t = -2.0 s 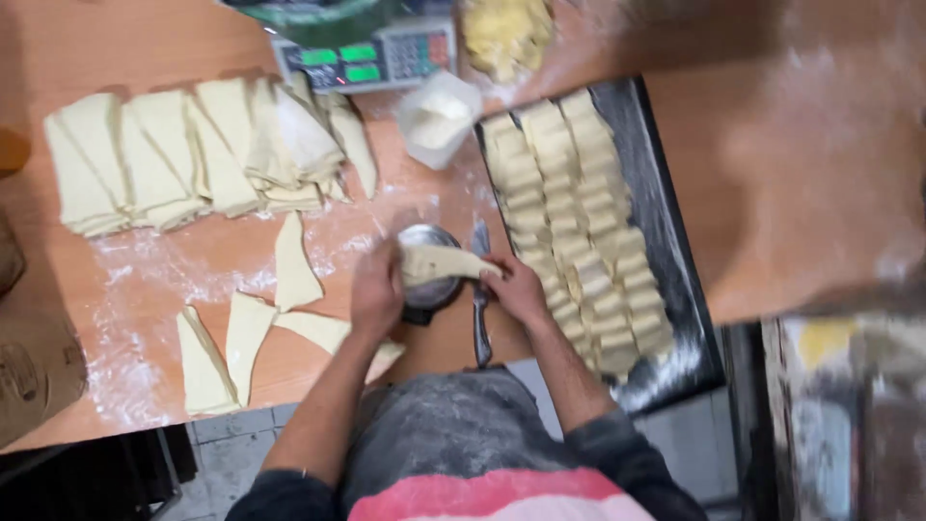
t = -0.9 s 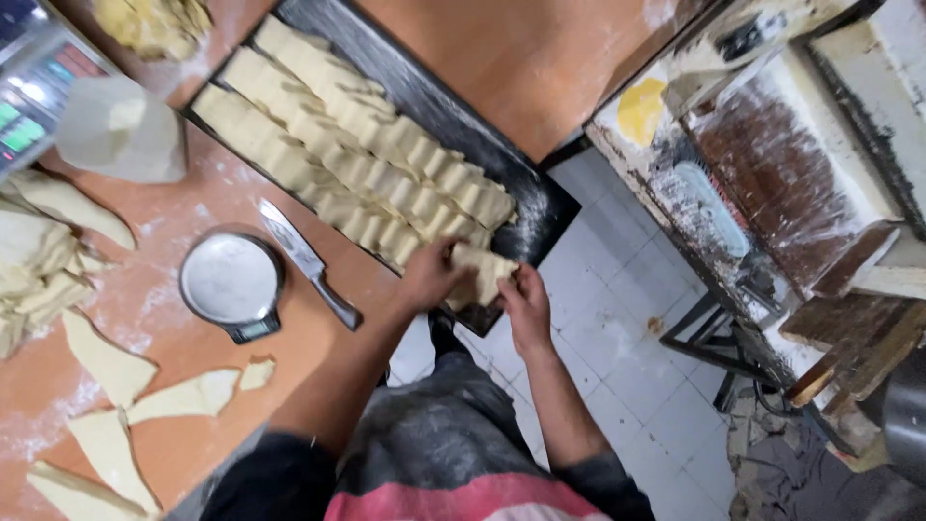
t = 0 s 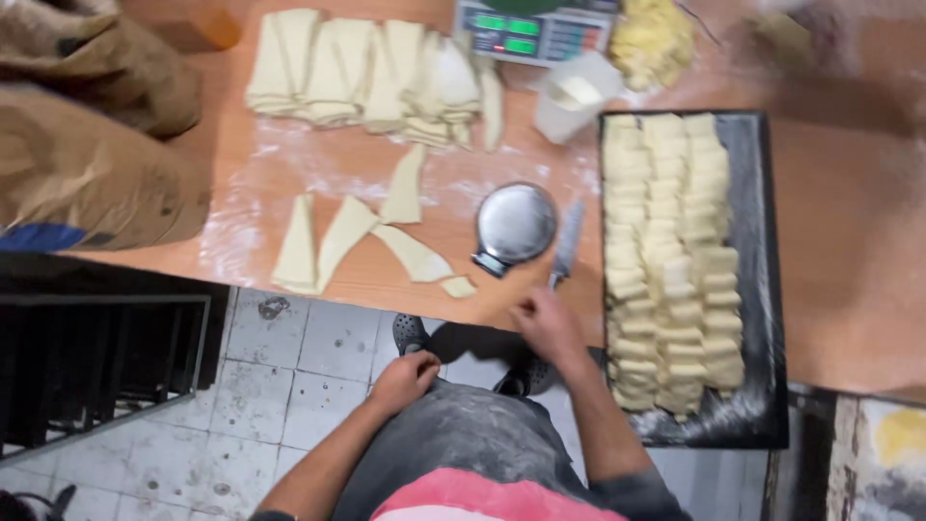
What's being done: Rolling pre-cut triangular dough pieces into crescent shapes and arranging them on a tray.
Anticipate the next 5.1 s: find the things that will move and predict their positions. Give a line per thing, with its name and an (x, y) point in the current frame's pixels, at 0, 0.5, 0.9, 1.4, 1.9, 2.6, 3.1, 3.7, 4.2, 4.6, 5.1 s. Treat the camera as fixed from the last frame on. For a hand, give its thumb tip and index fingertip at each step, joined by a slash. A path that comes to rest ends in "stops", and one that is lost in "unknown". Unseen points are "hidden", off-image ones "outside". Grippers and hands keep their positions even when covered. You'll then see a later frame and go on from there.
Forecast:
dough triangle: (344, 233) (335, 225) (339, 236) (438, 261) (524, 217) (516, 222) stops
small dough scrap: (459, 287) (459, 287) (459, 287) (459, 287) (459, 287) (472, 297) (460, 313) (445, 342) (486, 332) (490, 322) (488, 314)
left hand: (434, 367)/(435, 362) (283, 331)/(286, 323) (300, 252)/(308, 237) (414, 201)/(403, 208) (502, 194)/(490, 191) (463, 287)/(466, 280) (442, 307)/(448, 306) (436, 337)/(444, 335) (486, 315)/(486, 313) (503, 315)/(503, 315) (494, 308)/(495, 314)
right hand: (516, 309)/(524, 306) (331, 219)/(350, 195) (297, 250)/(301, 226) (457, 271)/(462, 282) (558, 227)/(563, 237) (461, 297)/(469, 277) (450, 318)/(461, 307) (495, 242)/(500, 217) (498, 320)/(495, 311) (516, 313)/(514, 304) (498, 302)/(499, 292)

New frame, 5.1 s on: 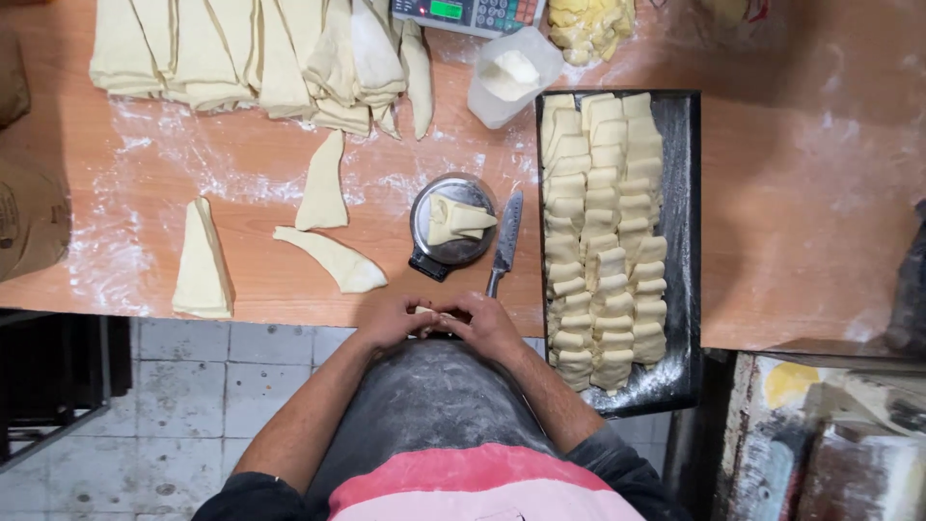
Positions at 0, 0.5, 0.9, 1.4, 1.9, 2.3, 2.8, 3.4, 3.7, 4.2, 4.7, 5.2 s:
dough triangle: (456, 220) (452, 216) (471, 221) (501, 247) (639, 392) (692, 410) (690, 389) (600, 395) hidden hidden hidden hidden
short dough triangle: (323, 187) (323, 187) (323, 187) (323, 187) (323, 187) (323, 187) (323, 187) (323, 187) (323, 187) (304, 222) (342, 244) (330, 213)
small dough scrap: (430, 313) (405, 286) stops
left hand: (436, 317)/(437, 321) (423, 215)/(432, 205) (439, 229)/(445, 212) (460, 231)/(451, 216) (635, 359)/(636, 370) (691, 392)/(674, 382) (664, 359)/(678, 345) (312, 342)/(312, 326) (223, 323)/(218, 308) (233, 222)/(260, 222) (313, 248)/(324, 227) (262, 221)/(253, 201)
right hand: (440, 321)/(440, 308) (468, 219)/(483, 215) (515, 249)/(523, 246) (546, 280)/(550, 272) (658, 409)/(654, 395) (687, 417)/(687, 408) (679, 398)/(703, 400) (401, 275)/(407, 257) (307, 219)/(329, 201) (261, 235)/(272, 230) (320, 274)/(319, 253) (332, 225)/(338, 211)

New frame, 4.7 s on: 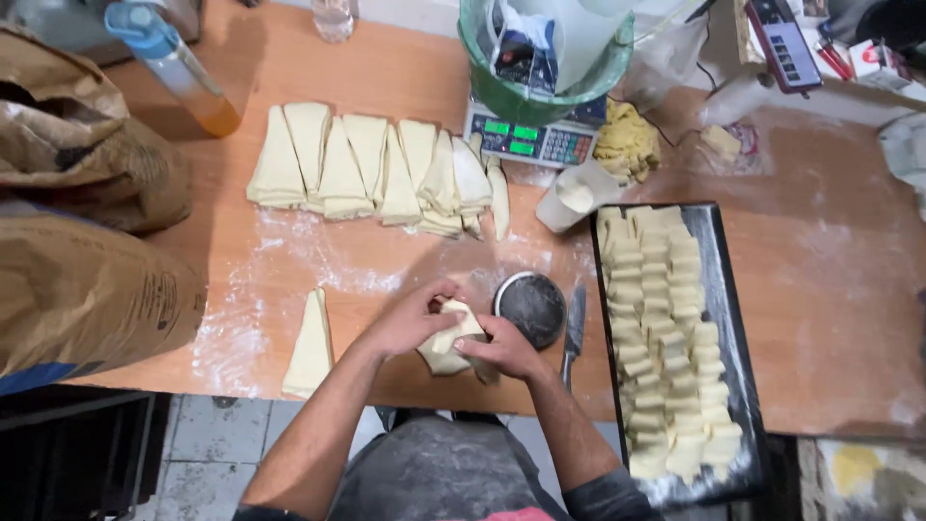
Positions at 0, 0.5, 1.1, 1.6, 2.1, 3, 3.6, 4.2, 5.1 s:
short dough triangle: (453, 329) (430, 303) (429, 289) stops
dough triangle: (310, 350) (310, 350) (310, 350) (314, 330) (445, 311) (521, 303) stops
small dough scrap: (490, 370) (490, 370) (490, 370) (490, 370) (490, 370) (490, 370) (488, 379) (543, 309) hidden
left hand: (460, 327)/(465, 310) (397, 308)/(387, 291) (321, 444)/(321, 434) (282, 372)/(296, 371) (436, 305)/(435, 308) (492, 302)/(480, 291) (414, 393)/(409, 384) (386, 420)/(382, 409) (404, 346)/(402, 327)
right hand: (462, 350)/(453, 333) (455, 311)/(453, 299) (297, 401)/(291, 374) (311, 324)/(312, 326) (434, 335)/(434, 313) (563, 308)/(569, 304) (491, 382)/(502, 375) (550, 317)/(550, 306) (546, 406)/(543, 396)

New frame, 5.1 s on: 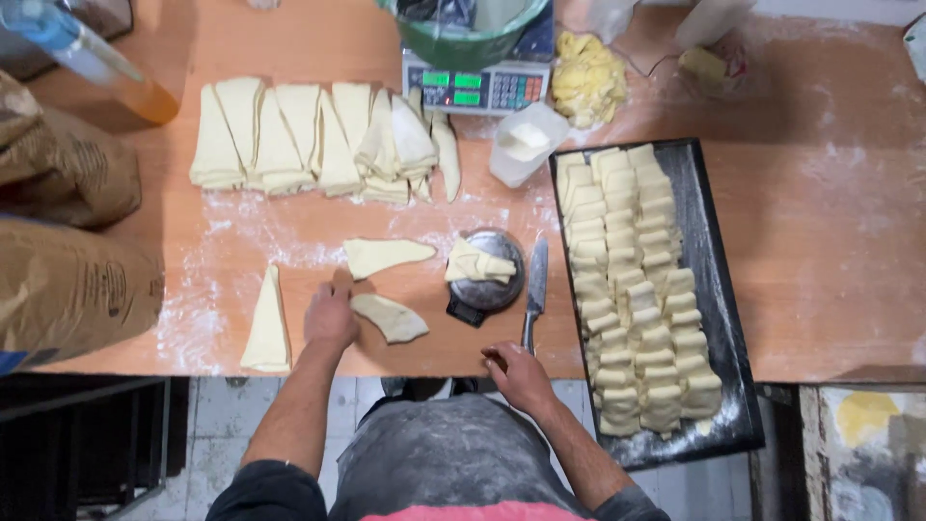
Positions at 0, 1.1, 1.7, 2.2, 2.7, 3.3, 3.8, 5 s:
long narrow dough piece: (446, 155) (449, 207) (431, 298) (366, 331) (365, 374) (362, 374) (369, 376) (418, 402)
left hand: (348, 313)/(347, 294) (382, 231)/(400, 235) (408, 306)/(412, 289) (348, 334)/(349, 312) (362, 380)/(368, 354) (347, 398)/(371, 375) (347, 396)/(356, 371) (413, 412)/(420, 407)
right hand: (489, 363)/(488, 354) (445, 203)/(446, 192) (445, 292)/(436, 294) (392, 331)/(381, 315) (393, 387)/(388, 370) (355, 381)/(364, 354) (379, 378)/(377, 365) (440, 367)/(437, 355)

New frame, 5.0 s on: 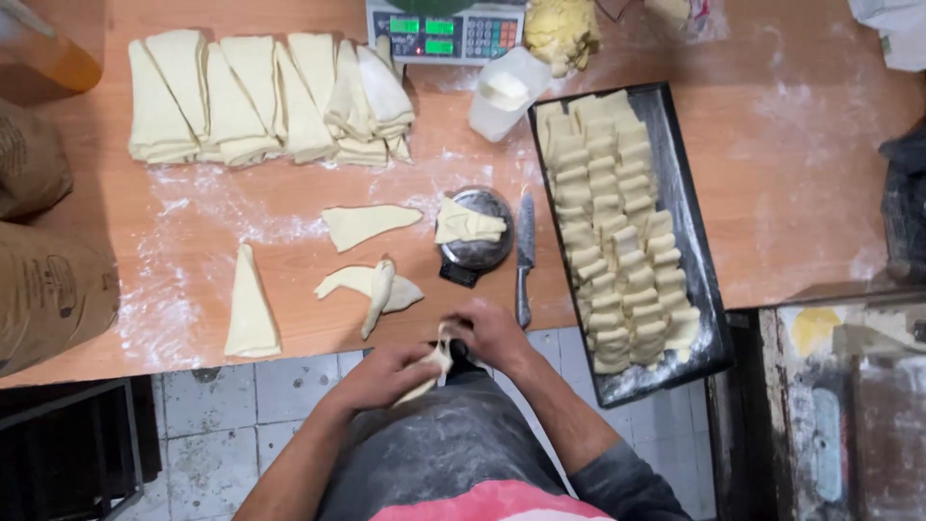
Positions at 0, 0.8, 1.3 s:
long narrow dough piece: (430, 365) (468, 342) (476, 333)
left hand: (434, 373)/(437, 368) (478, 338)/(462, 329) (480, 328)/(471, 326)
right hand: (451, 327)/(446, 316) (482, 340)/(473, 328) (487, 328)/(486, 313)

